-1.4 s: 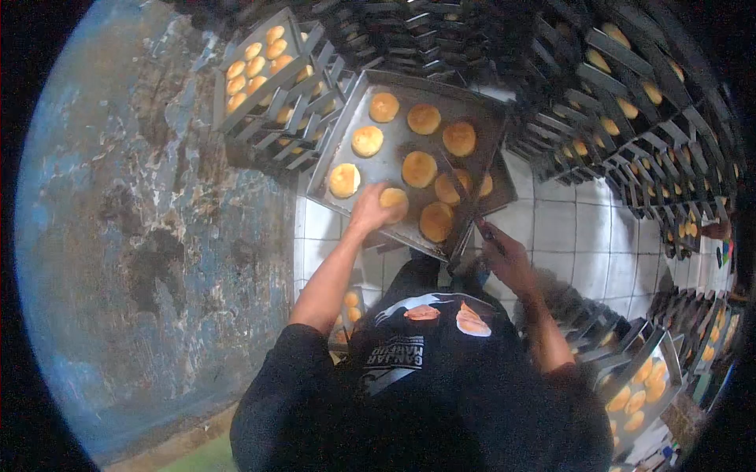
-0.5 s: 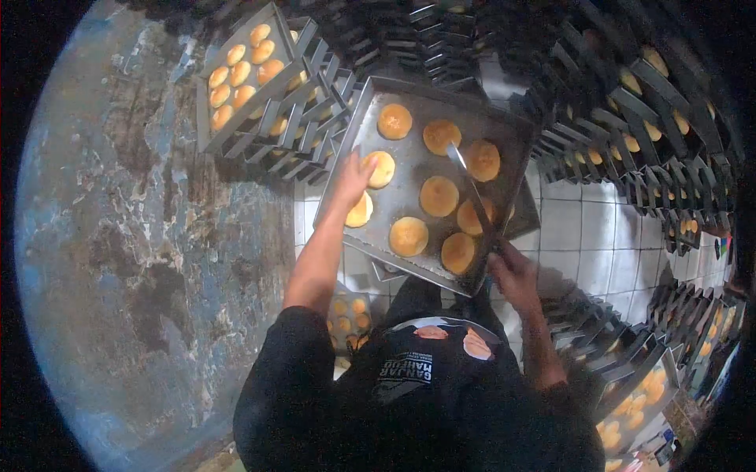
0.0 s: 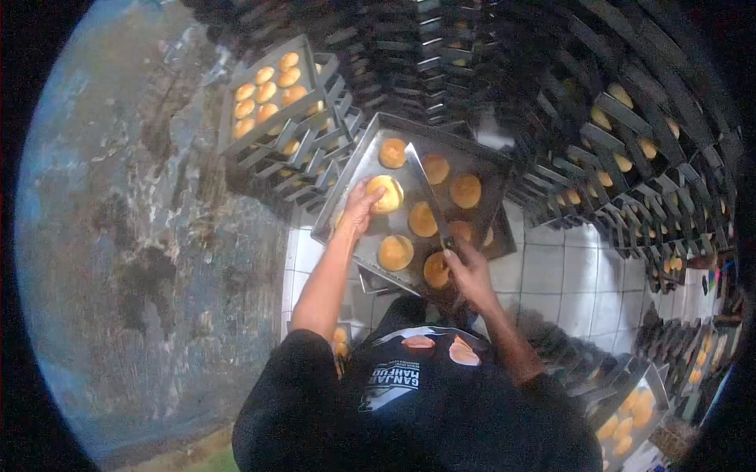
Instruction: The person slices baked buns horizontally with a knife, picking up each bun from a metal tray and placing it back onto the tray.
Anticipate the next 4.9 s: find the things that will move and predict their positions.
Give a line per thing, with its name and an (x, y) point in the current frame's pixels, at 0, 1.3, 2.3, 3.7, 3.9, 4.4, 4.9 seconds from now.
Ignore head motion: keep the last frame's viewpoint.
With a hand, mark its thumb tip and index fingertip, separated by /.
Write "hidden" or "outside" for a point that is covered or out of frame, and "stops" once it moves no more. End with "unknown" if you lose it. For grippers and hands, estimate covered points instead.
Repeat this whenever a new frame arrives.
long knife: (431, 201) (414, 218) (428, 243) (381, 215) (392, 231) (444, 227) (424, 177)
round golden bun: (384, 194) (393, 210) (391, 225) (376, 197) (365, 188) (361, 193) (361, 193)
round golden bun: (393, 153) (393, 153) (393, 153) (393, 153) (393, 153) (398, 155) (385, 168)
left hand: (391, 191)/(383, 182) (378, 196)/(384, 186) (386, 207)/(389, 201) (362, 179)/(369, 180) (349, 172)/(359, 175) (405, 145)/(391, 138) (368, 149)/(380, 151)
right hand: (448, 253)/(451, 236) (430, 242)/(430, 218) (455, 273)/(450, 248) (392, 236)/(395, 220) (420, 271)/(423, 257) (454, 276)/(461, 267) (437, 227)/(443, 207)

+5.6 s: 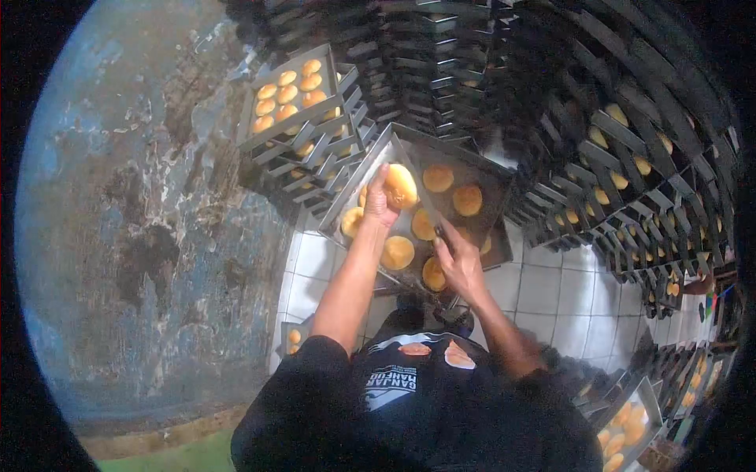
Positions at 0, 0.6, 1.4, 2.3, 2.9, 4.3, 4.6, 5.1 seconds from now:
long knife: (424, 198) (431, 206) (435, 207) (417, 222) (440, 250) (296, 334) (317, 346) (332, 337)
square metal tray of buns: (419, 215) (419, 215) (419, 215) (419, 215) (419, 215) (292, 352) (295, 367) (303, 358)
round golden bun: (397, 253) (397, 253) (397, 253) (397, 253) (397, 253) (325, 349) (313, 356) (321, 348)
round golden bun: (364, 197) (364, 197) (364, 197) (364, 197) (364, 197) (312, 380) (312, 384) (322, 373)
round golden bun: (399, 186) (395, 189) (413, 193) (403, 187) (389, 165) (277, 384) (290, 394) (304, 385)
left hand: (382, 164)/(395, 167) (386, 164)/(390, 167) (395, 170)/(407, 169) (390, 169)/(394, 168) (364, 155)/(360, 157) (309, 394)/(313, 393) (311, 394)/(315, 395) (323, 392)/(325, 388)
right hand: (437, 241)/(443, 220) (453, 240)/(453, 220) (441, 226)/(442, 206) (428, 254)/(431, 240) (448, 288)/(451, 275) (316, 353)/(315, 341) (326, 357)/(330, 352) (337, 349)/(342, 341)

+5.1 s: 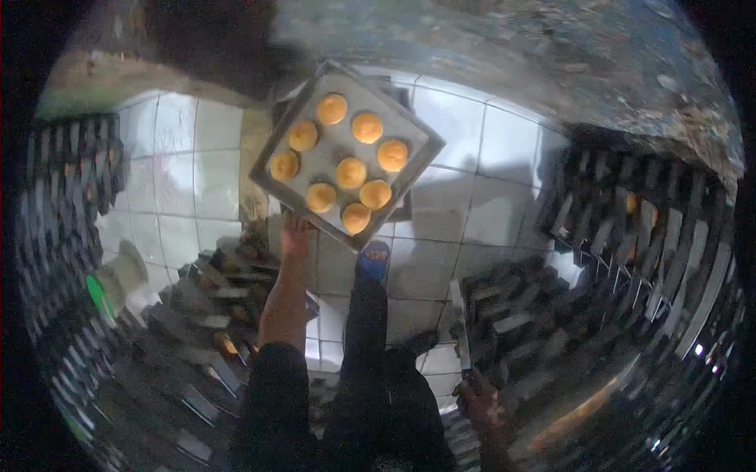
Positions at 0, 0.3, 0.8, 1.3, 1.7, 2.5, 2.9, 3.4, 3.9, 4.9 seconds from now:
long knife: (462, 334) (507, 384) (567, 465) (558, 464) (614, 471) outside outside outside outside outside
square metal tray of buns: (345, 157) (368, 166) (492, 322) stops
round golden bun: (376, 194) (403, 211) outside hidden hidden hidden hidden hidden hidden hidden
round golden bun: (320, 197) (341, 216) outside hidden hidden hidden hidden hidden hidden hidden
round golden bun: (283, 165) (303, 183) outside hidden hidden hidden hidden hidden hidden hidden
round golden bun: hidden hidden (568, 439) (548, 434) (616, 450) (613, 470) (604, 470) stops
left hand: (286, 215)/(292, 208) (349, 227)/(349, 221) (581, 436)/(590, 420) (544, 441)/(562, 424) (634, 442)/(625, 435) (632, 459)/(626, 455) (623, 460)/(618, 453) (621, 460)/(618, 453) stops
right hand: (461, 387)/(465, 369) (499, 439)/(496, 421) outside outside outside outside outside outside outside outside

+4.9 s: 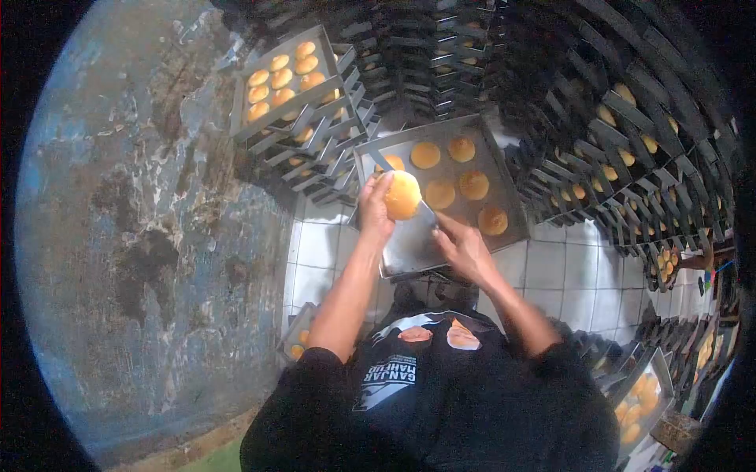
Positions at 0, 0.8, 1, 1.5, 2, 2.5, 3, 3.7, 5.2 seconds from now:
long knife: (419, 202) (422, 225) (424, 237) (462, 284) (477, 250) (426, 178) (421, 200) (427, 200) (426, 224)
round golden bun: (400, 195) (408, 204) (410, 217) (400, 235) (413, 248) stops
round golden bun: (407, 203) (407, 203) (407, 203) (407, 203) (409, 202) (397, 191) (386, 183) (401, 191) (410, 207)
left hand: (386, 175)/(388, 173) (398, 184)/(396, 178) (396, 194)/(396, 192) (395, 221)/(395, 223) (416, 200)/(399, 196) (373, 176)/(389, 174) (363, 169)/(379, 165) (387, 172)/(395, 170) (404, 188)/(408, 187)
right hand: (437, 233)/(438, 213) (434, 247)/(435, 231) (436, 259)/(437, 247) (479, 311)/(478, 296) (488, 280)/(488, 269) (446, 226)/(446, 213) (442, 241)/(444, 218) (450, 235)/(449, 212) (445, 253)/(444, 236)

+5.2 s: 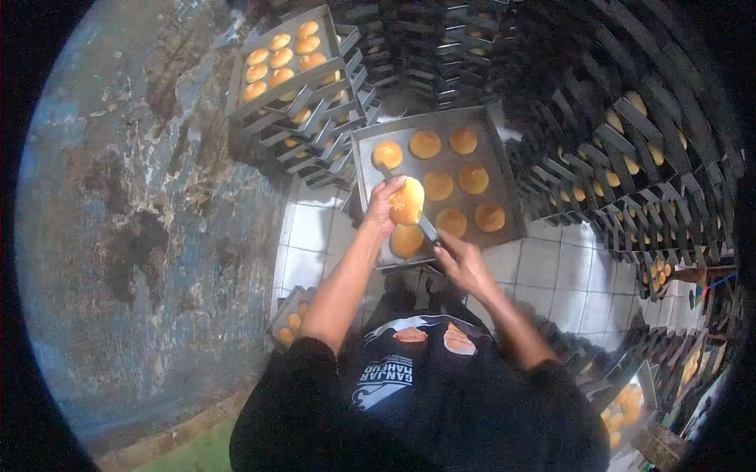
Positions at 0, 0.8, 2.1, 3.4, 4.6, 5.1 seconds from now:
long knife: (422, 219) (427, 241) (407, 180) (425, 199) (422, 218) (403, 194)
round golden bun: (387, 155) (387, 155) (374, 162) (409, 192) (401, 191) (402, 180)
left hand: (402, 179)/(405, 179) (384, 174)/(389, 178) (347, 144)/(369, 145) (398, 168)/(405, 170) (393, 165)/(398, 170) (384, 154)/(399, 165)
right hand: (439, 251)/(440, 233) (443, 268)/(445, 256) (430, 226)/(434, 204) (440, 233)/(439, 210) (439, 242)/(439, 227) (415, 217)/(419, 206)

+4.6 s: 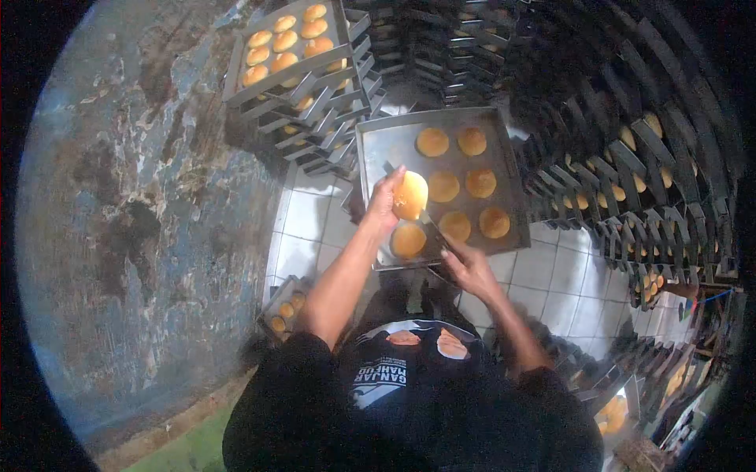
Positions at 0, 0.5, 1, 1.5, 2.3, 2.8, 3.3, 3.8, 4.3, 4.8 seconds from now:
long knife: (430, 227) (409, 196) (479, 268) (505, 239) (444, 216) (445, 204) (445, 212) (449, 232) (450, 199) (457, 225)
round golden bun: (409, 195) (409, 181) (393, 156) stops
round golden bun: (455, 227) (455, 227) (455, 227) (464, 233) (402, 189) (421, 198) (416, 194) (418, 205) (427, 188) (444, 204)
left hand: (403, 168)/(407, 173) (392, 153)/(407, 165) (391, 138)/(378, 138) (476, 234)/(462, 218) (378, 166)/(395, 165) (405, 172)/(416, 174) (405, 166)/(412, 168) (419, 177)/(420, 179) (400, 174)/(419, 167) (437, 186)/(439, 183)
right hand: (446, 254)/(446, 236) (421, 223)/(425, 210) (481, 289)/(479, 289) (507, 281)/(506, 268) (464, 266)/(463, 246) (461, 244)/(463, 222) (463, 252)/(464, 231) (466, 268)/(465, 248) (459, 239)/(457, 225) (463, 248)/(463, 230)

